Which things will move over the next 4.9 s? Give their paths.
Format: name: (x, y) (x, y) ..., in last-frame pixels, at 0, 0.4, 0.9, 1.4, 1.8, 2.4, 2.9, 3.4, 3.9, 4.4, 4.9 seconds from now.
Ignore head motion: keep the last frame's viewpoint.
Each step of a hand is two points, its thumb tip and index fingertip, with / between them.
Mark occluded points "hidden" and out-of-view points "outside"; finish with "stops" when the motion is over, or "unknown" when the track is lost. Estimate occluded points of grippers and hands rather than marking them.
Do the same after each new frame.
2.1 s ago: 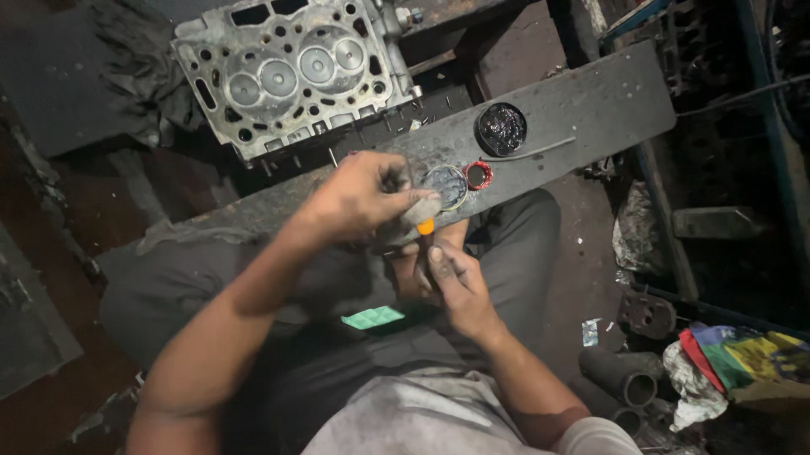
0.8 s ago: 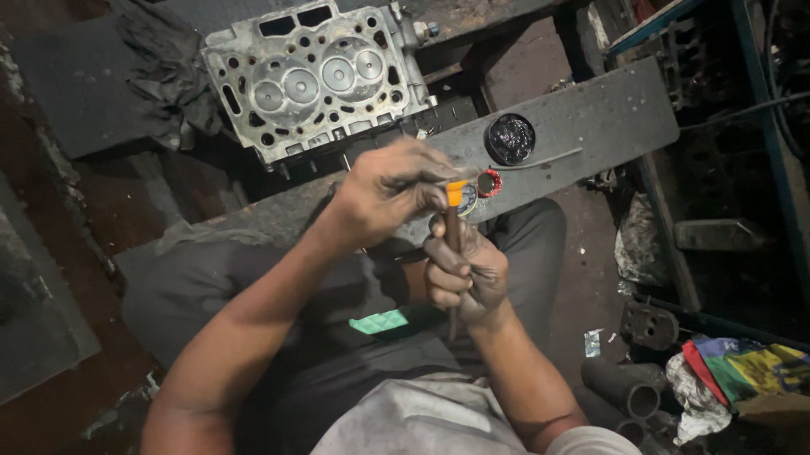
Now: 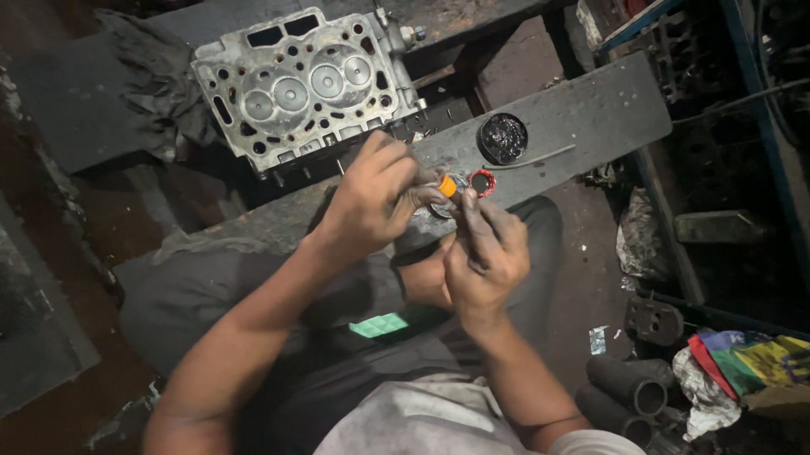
valve lapping stick with orange suction cup: (467, 227) (466, 209) (403, 88) (331, 42) (325, 40) (330, 38) (245, 61) (283, 47) (315, 23) (322, 23) (361, 28)
small crumpled grey-green rag: (411, 209) (382, 200) (327, 210) (320, 208) (317, 205) (324, 214) (331, 221) (334, 218) (334, 215) (328, 212) (326, 206)
round metal engine valve: (357, 71) (357, 71) (357, 71) hidden hidden hidden hidden (313, 84) (324, 66) (325, 75) (352, 73)
left hand: (430, 196)/(418, 183) (390, 168)/(387, 163) (388, 225)/(390, 214) (390, 226)/(393, 205) (390, 221)/(392, 196) (381, 221)/(382, 198) (393, 213)/(385, 197) (390, 210)/(385, 189) (393, 212)/(387, 196) (390, 217)/(386, 192) (387, 201)/(386, 190)
right hand: (468, 228)/(469, 193) (465, 215)/(467, 189) (416, 86)/(413, 76) (358, 77)/(351, 62) (356, 73)/(348, 54) (350, 66)/(348, 50) (336, 17)/(339, 4) (348, 22)/(348, 3) (384, 11)/(371, 5) outside outside

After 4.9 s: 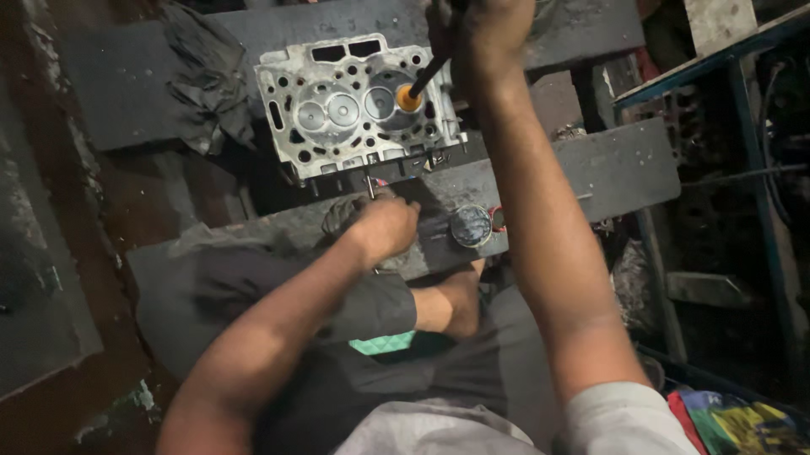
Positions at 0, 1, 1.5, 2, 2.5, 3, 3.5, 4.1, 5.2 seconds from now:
valve lapping stick with orange suction cup: (434, 63) (520, 113) (520, 113) (520, 113) (555, 54) outside (503, 12) hidden outside
small crumpled grey-green rag: (351, 222) (384, 229) stops
small red cap: (499, 220) (499, 220) (499, 220) (499, 220) (516, 205) (509, 190) (513, 180) (498, 177) (503, 177)
round metal engine valve: (409, 101) (474, 149) (474, 149) (474, 149) hidden hidden hidden hidden hidden
left hand: (409, 224)/(409, 212) (459, 302)/(479, 293) (448, 313)/(449, 306) (449, 325)/(431, 314) (522, 43)/outside (504, 0)/outside (510, 40)/(489, 16) (501, 31)/(497, 9) (523, 20)/outside
right hand: outside (631, 284)/(625, 278) (777, 349)/(765, 343) (596, 213)/(601, 208) (534, 216)/(528, 200) (521, 212)/(519, 173) (520, 198)/(517, 170) (524, 217)/(511, 174) (519, 221)/(506, 174)

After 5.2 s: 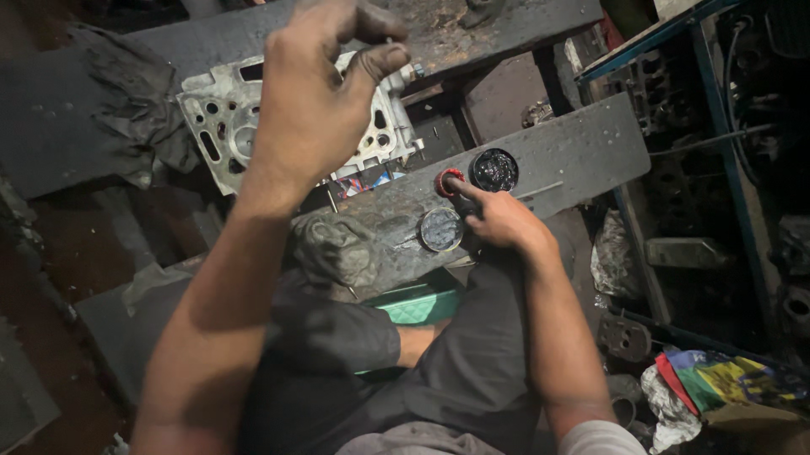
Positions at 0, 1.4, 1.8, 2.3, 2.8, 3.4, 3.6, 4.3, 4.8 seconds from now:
valve lapping stick with orange suction cup: (377, 57) (362, 58) (363, 52) (360, 56) (363, 44) (355, 49) (350, 37) (360, 50) (359, 52)
small crumpled grey-green rag: (337, 250) (337, 250) (337, 250) (337, 250) (337, 250) (337, 250) (337, 250) (337, 250) (317, 255)
left hand: (405, 55)/(384, 34) (397, 61)/(371, 43) (395, 62)/(367, 33) (389, 67)/(356, 37) (398, 46)/(359, 26) (372, 61)/(360, 37) (378, 44)/(353, 30) (389, 61)/(355, 36) (394, 65)/(361, 41)
right hand: (471, 222)/(454, 177) (476, 211)/(459, 170) (450, 170)/(441, 129) (395, 135)/(379, 111) (383, 140)/(374, 118) (390, 149)/(392, 95) (381, 157)/(384, 101) (384, 201)/(368, 175) (338, 265)/(331, 256)

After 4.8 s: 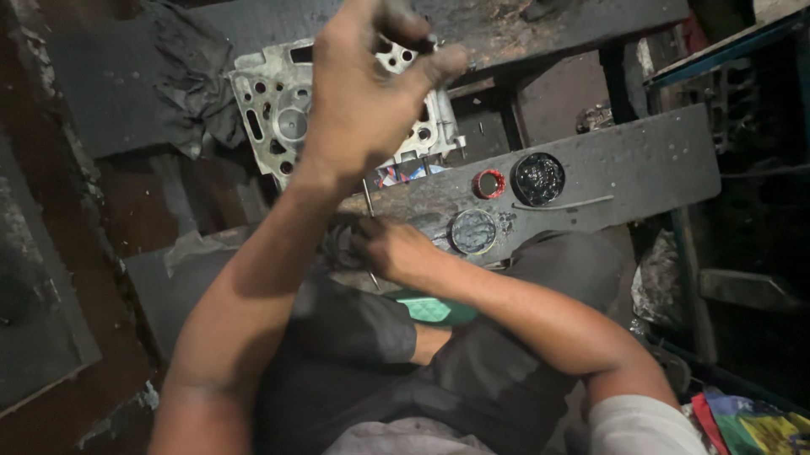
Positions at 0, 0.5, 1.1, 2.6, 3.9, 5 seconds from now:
valve lapping stick with orange suction cup: (423, 48) (417, 48) (423, 48) (423, 80) (448, 61) (425, 77)
left hand: (458, 65)/(427, 36) (457, 65)/(423, 37) (441, 59)/(431, 34) (353, 130)/(357, 77) (361, 133)/(360, 81) (355, 116)/(347, 68)
right hand: (369, 257)/(362, 247) (368, 259)/(358, 238) (355, 261)/(359, 240) (429, 66)/(460, 12) (462, 38)/(478, 18) (425, 78)/(446, 16)

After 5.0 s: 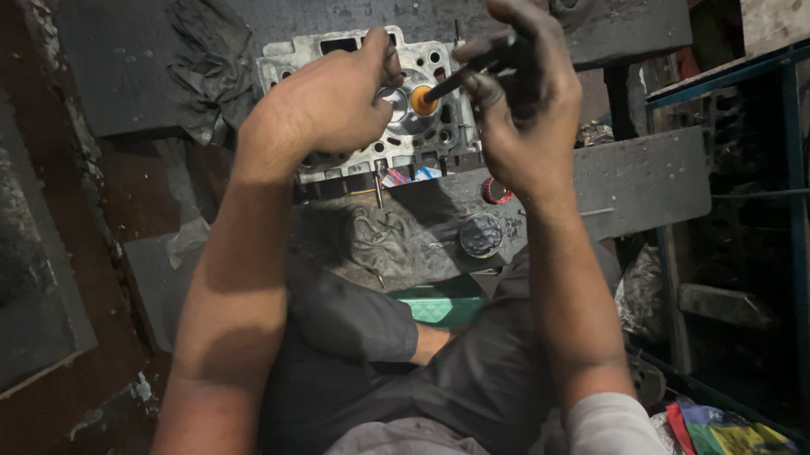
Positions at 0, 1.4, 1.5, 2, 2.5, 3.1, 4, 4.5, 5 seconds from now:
valve lapping stick with orange suction cup: (466, 73) hidden hidden (487, 40) (474, 44) (473, 42) (465, 68) (455, 55) (446, 54)
small crumpled grey-green rag: (373, 243) (361, 238) (359, 236) (360, 240) (360, 240) (355, 239) (375, 242) stops
round metal engine valve: (423, 105) hidden hidden hidden hidden hidden (446, 105) (441, 99) (437, 98)
left hand: (381, 107)/(375, 58) (492, 36)/(499, 37) (489, 36)/(489, 34) (508, 55)/(485, 28) (498, 51)/(476, 29) (500, 53)/(479, 28) (489, 53)/(503, 19) (482, 13)/outside (466, 6)/outside
right hand: (465, 74)/(496, 11) (394, 262)/(399, 230) (384, 273)/(378, 232) (373, 264)/(366, 238) (377, 266)/(365, 239) (375, 266)/(364, 234) (436, 171)/(450, 134) (438, 147)/(481, 86) (422, 165)/(453, 102)

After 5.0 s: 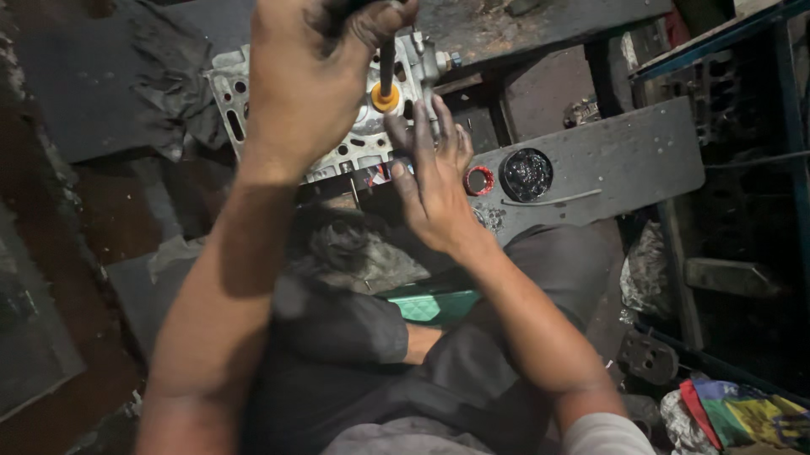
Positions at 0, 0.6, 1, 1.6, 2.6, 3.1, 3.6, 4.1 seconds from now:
valve lapping stick with orange suction cup: (387, 57) (414, 45) (420, 61) hidden hidden hidden (414, 45) (421, 55)
left hand: (399, 7)/outside (443, 64)/(411, 34) (453, 71)/(415, 29) (439, 44)/(429, 29) (444, 50)/(415, 34) (428, 52)/(436, 35) (445, 52)/(418, 38) (453, 62)/(419, 43)
right hand: (394, 168)/(417, 103) (355, 276)/(331, 241) (367, 251)/(361, 220) (442, 203)/(423, 135) (445, 202)/(416, 141) (442, 207)/(426, 139) (433, 187)/(411, 106) (418, 175)/(407, 102)

